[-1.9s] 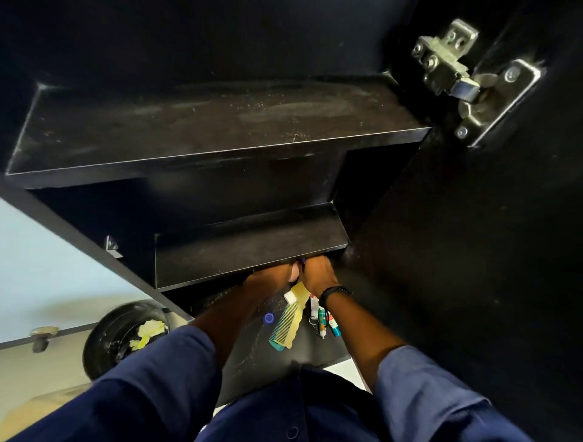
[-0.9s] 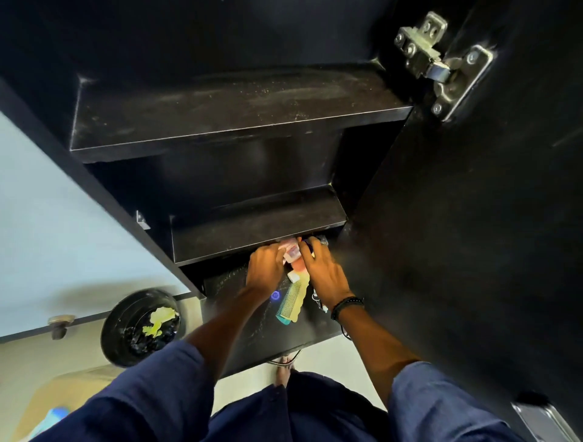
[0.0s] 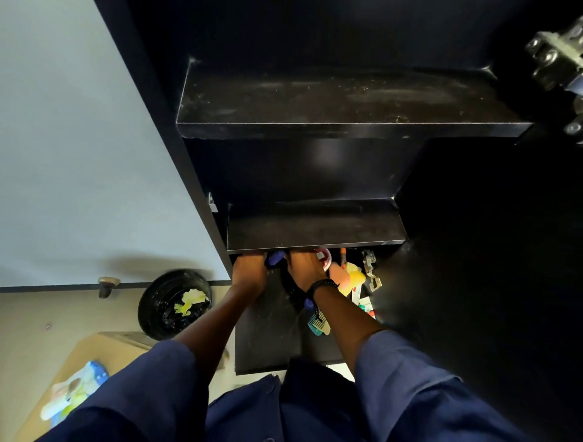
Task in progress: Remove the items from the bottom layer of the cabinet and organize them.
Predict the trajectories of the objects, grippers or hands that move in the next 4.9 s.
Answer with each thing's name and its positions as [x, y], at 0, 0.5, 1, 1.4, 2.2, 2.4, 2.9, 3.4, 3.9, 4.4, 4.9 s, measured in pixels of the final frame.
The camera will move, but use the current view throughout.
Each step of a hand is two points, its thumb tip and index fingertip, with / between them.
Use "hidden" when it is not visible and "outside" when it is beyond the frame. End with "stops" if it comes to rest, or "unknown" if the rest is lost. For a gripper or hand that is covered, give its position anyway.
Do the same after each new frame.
round red and white tub: [322, 259] [322, 259] [314, 261] [311, 260] [255, 282] stops
small blue-capped bottle: [309, 303] [309, 303] [309, 303] [309, 303] [309, 303] [309, 303] [307, 304] [285, 291] [264, 278] [261, 284] [261, 284]
yellow and teal combs: [320, 323] [320, 323] [320, 323] [320, 323] [320, 323] [320, 323] [320, 323] [320, 323] [320, 323] [320, 323] [333, 300]
left hand: [265, 255]/[263, 253] [264, 261]/[265, 265] [271, 284]/[269, 257] [260, 290]/[257, 263] [237, 311]/[238, 276] [235, 314]/[236, 281] [246, 322]/[253, 285] [246, 320]/[253, 283] [244, 322]/[239, 286] [255, 323]/[256, 288] [286, 328]/[291, 301]
right hand: [290, 255]/[284, 254] [278, 254]/[277, 243] [309, 274]/[318, 262] [305, 268]/[317, 250] [247, 296]/[263, 266] [243, 298]/[260, 266] [300, 313]/[306, 292] [306, 299]/[306, 293] [258, 282]/[263, 272] [307, 291]/[318, 284] [319, 314]/[329, 315]

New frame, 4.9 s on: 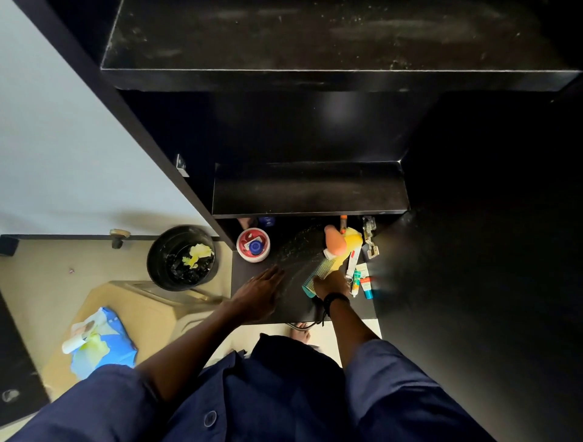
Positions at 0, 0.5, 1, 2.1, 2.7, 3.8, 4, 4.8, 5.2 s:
yellow and teal combs: [324, 268] [323, 266] [300, 292] [226, 305] [242, 292] [253, 288] stops
peach tube: [334, 240] [334, 240] [334, 240] [334, 240] [334, 240] [325, 235] [325, 237] [279, 244] [268, 260]
yellow tube with white cap: [352, 239] [352, 239] [352, 239] [352, 239] [352, 239] [340, 249] [340, 248] [318, 254] [288, 233]
left hand: [277, 291]/[284, 265] [281, 297]/[288, 278] [272, 295]/[277, 296] [223, 315]/[226, 325] [242, 308]/[248, 298] [323, 252]/[306, 235] [322, 254]/[304, 239] [278, 247]/[273, 242] [266, 259]/[263, 255]
right hand: [314, 277]/[325, 279] [312, 277]/[316, 274] [290, 298]/[292, 293] [250, 312]/[257, 300] [278, 300]/[288, 296] [332, 256]/[346, 231] [332, 256]/[339, 237] [309, 261]/[318, 250] [285, 237]/[288, 226]

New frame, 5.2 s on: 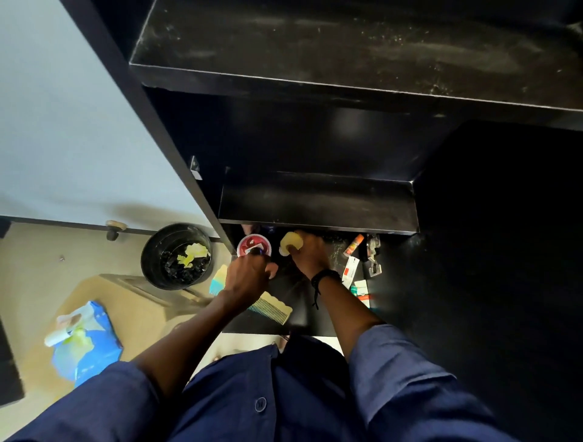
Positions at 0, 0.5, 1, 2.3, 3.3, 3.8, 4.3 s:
peach tube: [271, 270] [262, 273] hidden [259, 274] stops
yellow tube with white cap: [291, 242] [277, 239] stops
white and red toothpaste tube: [350, 271] [350, 271] [355, 261] [284, 277] [276, 271] stops
green and orange keychain: [353, 291] [353, 291] [353, 291] [353, 291] [348, 298] [280, 294] [247, 299]
left hand: [267, 267]/[264, 263] [259, 276]/[257, 266] [278, 278]/[278, 257] [265, 314]/[266, 295] [284, 323]/[287, 303] [271, 302]/[278, 307] [249, 304]/[248, 309]
right hand: [287, 246]/[292, 235] [277, 241]/[279, 232] [329, 266]/[335, 264] [281, 289]/[280, 296] [350, 308]/[356, 302] [276, 311]/[279, 297] [331, 297]/[343, 288]

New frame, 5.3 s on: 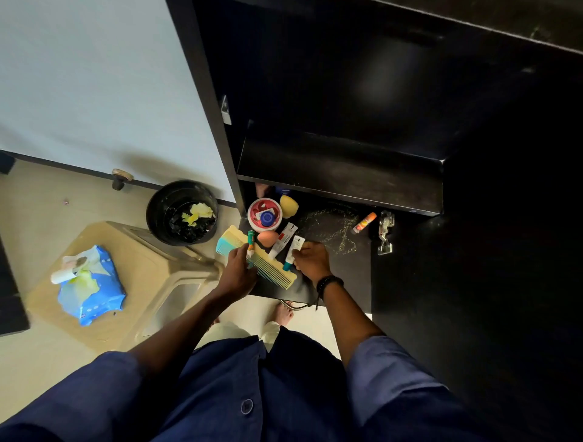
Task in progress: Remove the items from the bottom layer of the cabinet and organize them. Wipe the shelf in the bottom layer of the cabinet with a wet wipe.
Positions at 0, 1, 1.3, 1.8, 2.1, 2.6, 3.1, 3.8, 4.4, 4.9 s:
orange glue stick: [364, 222] [368, 220] [350, 224] [311, 222] [311, 208] [298, 203] stops
left hand: [254, 268]/[248, 246] [254, 264]/[248, 238] [254, 261]/[249, 235] [251, 262]/[244, 235] [250, 253]/[242, 224] [246, 260]/[238, 232] [237, 268]/[228, 241] [119, 308]/[113, 283] [76, 307]/[83, 286] [84, 293]/[90, 278]
right hand: [292, 256]/[290, 257] [346, 232]/[375, 216] [342, 234]/[350, 230] [299, 235]/[305, 227] [304, 211]/[306, 216] [299, 210]/[303, 204] [301, 230]/[310, 221] [155, 280]/[160, 273] [108, 311]/[117, 284] [113, 316]/[126, 288]

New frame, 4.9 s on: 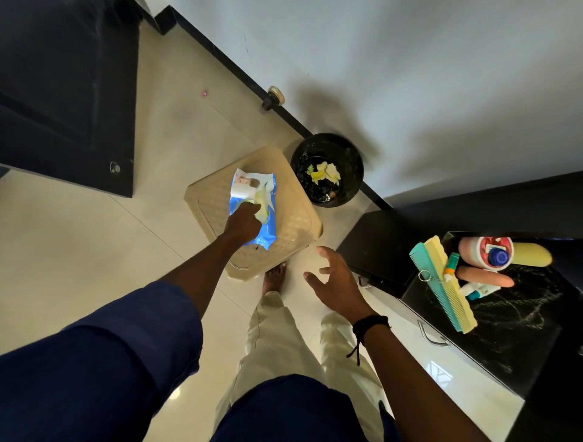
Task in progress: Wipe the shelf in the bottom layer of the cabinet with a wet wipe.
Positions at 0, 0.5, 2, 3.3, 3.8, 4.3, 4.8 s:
pale yellow wet wipe: [261, 206] [261, 227] [522, 375] [544, 283] [561, 306] [523, 340] [519, 312]
left hand: [252, 219]/[257, 205] [260, 231]/[253, 223] [514, 371]/[518, 345] [457, 343]/[473, 311] [452, 360]/[466, 318] [450, 370]/[447, 326] [440, 373]/[449, 328]
right hand: [306, 274]/[318, 248] [296, 261]/[305, 234] [526, 374]/[528, 358] [522, 304]/[533, 284] [536, 317]/[545, 300] [506, 362]/[515, 341] [504, 338]/[512, 315]

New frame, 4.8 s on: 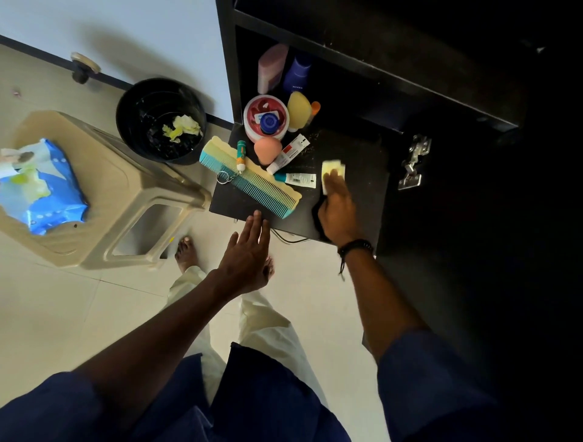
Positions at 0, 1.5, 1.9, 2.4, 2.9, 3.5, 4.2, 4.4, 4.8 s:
pale yellow wet wipe: [332, 173] [318, 206] [341, 134] [373, 151] [361, 174] [351, 180] [338, 213] [309, 190] [359, 204]
left hand: [271, 264]/[265, 217] [265, 264]/[268, 218] [261, 260]/[269, 216] [258, 264]/[268, 217] [260, 264]/[269, 216] [259, 264]/[270, 218] [276, 230]/[285, 192] [276, 225]/[284, 188] [279, 225]/[287, 188]
right hand: [330, 205]/[332, 180] [314, 235]/[315, 210] [332, 158]/[334, 134] [360, 170]/[368, 154] [347, 203]/[356, 178] [339, 211]/[349, 187] [331, 238]/[337, 213] [308, 217]/[306, 191] [352, 228]/[361, 202]

